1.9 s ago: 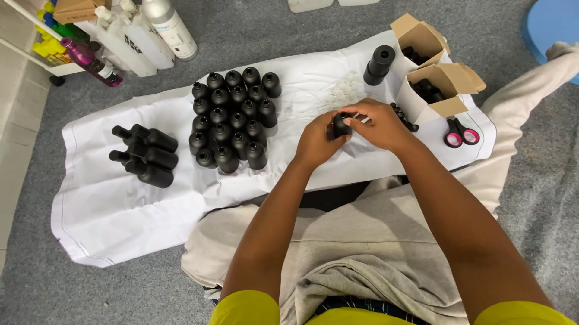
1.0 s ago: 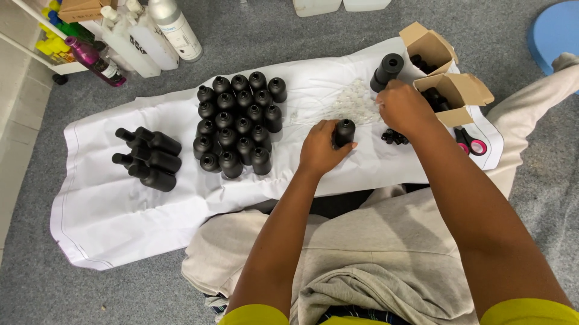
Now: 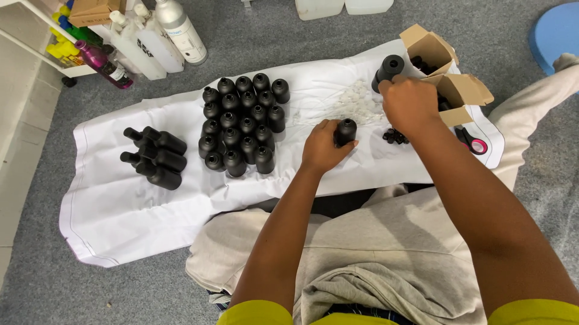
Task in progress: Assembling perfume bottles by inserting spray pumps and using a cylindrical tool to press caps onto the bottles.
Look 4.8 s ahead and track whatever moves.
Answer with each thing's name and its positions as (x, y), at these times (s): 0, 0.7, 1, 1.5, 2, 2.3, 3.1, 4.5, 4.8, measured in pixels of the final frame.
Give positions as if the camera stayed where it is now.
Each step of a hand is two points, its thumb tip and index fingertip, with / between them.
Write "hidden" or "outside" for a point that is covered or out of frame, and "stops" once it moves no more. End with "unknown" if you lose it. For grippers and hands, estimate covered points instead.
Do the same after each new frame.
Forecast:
clear spray pump with dip tube: hidden (408, 62) (417, 55) (415, 55) (406, 54) (400, 58) (361, 82) (351, 93) (349, 98)
right hand: (393, 96)/(395, 99) (410, 67)/(402, 59) (420, 57)/(424, 48) (431, 46)/(430, 38) (409, 49)/(414, 42) (402, 56)/(406, 46) (360, 86)/(360, 74) (356, 92)/(349, 86) (352, 98)/(346, 91)

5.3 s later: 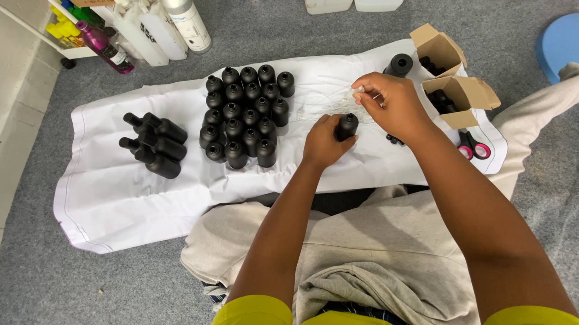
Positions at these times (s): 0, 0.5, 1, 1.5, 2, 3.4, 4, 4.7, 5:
clear spray pump with dip tube: (359, 94) (361, 94) (359, 96) (357, 98) (354, 103) (355, 102) (353, 104) (352, 107) (352, 108)
right hand: (361, 95)/(354, 88) (364, 95)/(357, 89) (362, 98)/(355, 93) (358, 98)/(353, 93) (354, 103)/(350, 98) (356, 104)/(351, 98) stops

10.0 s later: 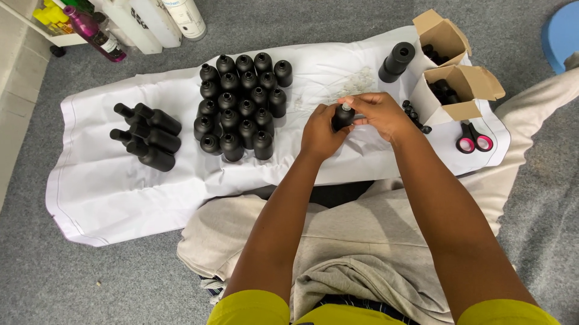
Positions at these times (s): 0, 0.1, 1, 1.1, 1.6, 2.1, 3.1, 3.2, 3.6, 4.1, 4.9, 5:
left hand: (348, 129)/(341, 107) (348, 129)/(342, 107) (349, 128)/(343, 107) (349, 128)/(342, 107) (347, 130)/(342, 107) (353, 129)/(345, 110) (353, 134)/(345, 112) (352, 133)/(345, 112) (354, 133)/(347, 114) (347, 131)/(342, 95) (351, 102)/(352, 98) (349, 104)/(351, 99)
right hand: (344, 98)/(345, 100) (343, 100)/(345, 101) (347, 109)/(347, 97) (346, 109)/(344, 99) (343, 110)/(345, 102) (364, 98)/(355, 90) (354, 113)/(355, 109) (356, 112)/(356, 107) (357, 98)/(355, 103) (348, 123)/(346, 101) (340, 113)/(344, 104) (340, 114)/(344, 103)

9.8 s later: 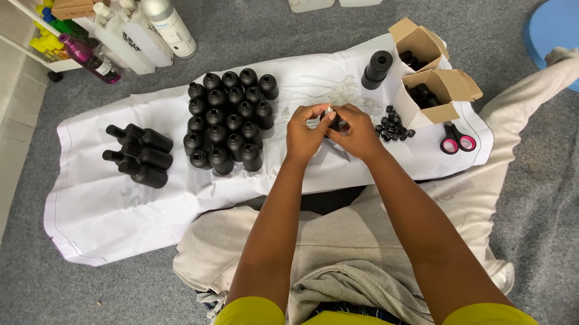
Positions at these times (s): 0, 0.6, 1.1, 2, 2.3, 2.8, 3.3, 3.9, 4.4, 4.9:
left hand: (333, 116)/(327, 107) (337, 123)/(329, 108) (335, 121)/(328, 110) (337, 124)/(332, 113) (338, 129)/(329, 111) (334, 129)/(329, 113) (339, 127)/(328, 111) stops
right hand: (324, 123)/(329, 110) (331, 121)/(329, 109) (332, 120)/(329, 107) (340, 116)/(333, 109) (342, 117)/(334, 110) (342, 118)/(334, 110) (363, 95)/(352, 83) (412, 79)/(407, 60) (413, 78)/(411, 70) (419, 78)/(415, 74)

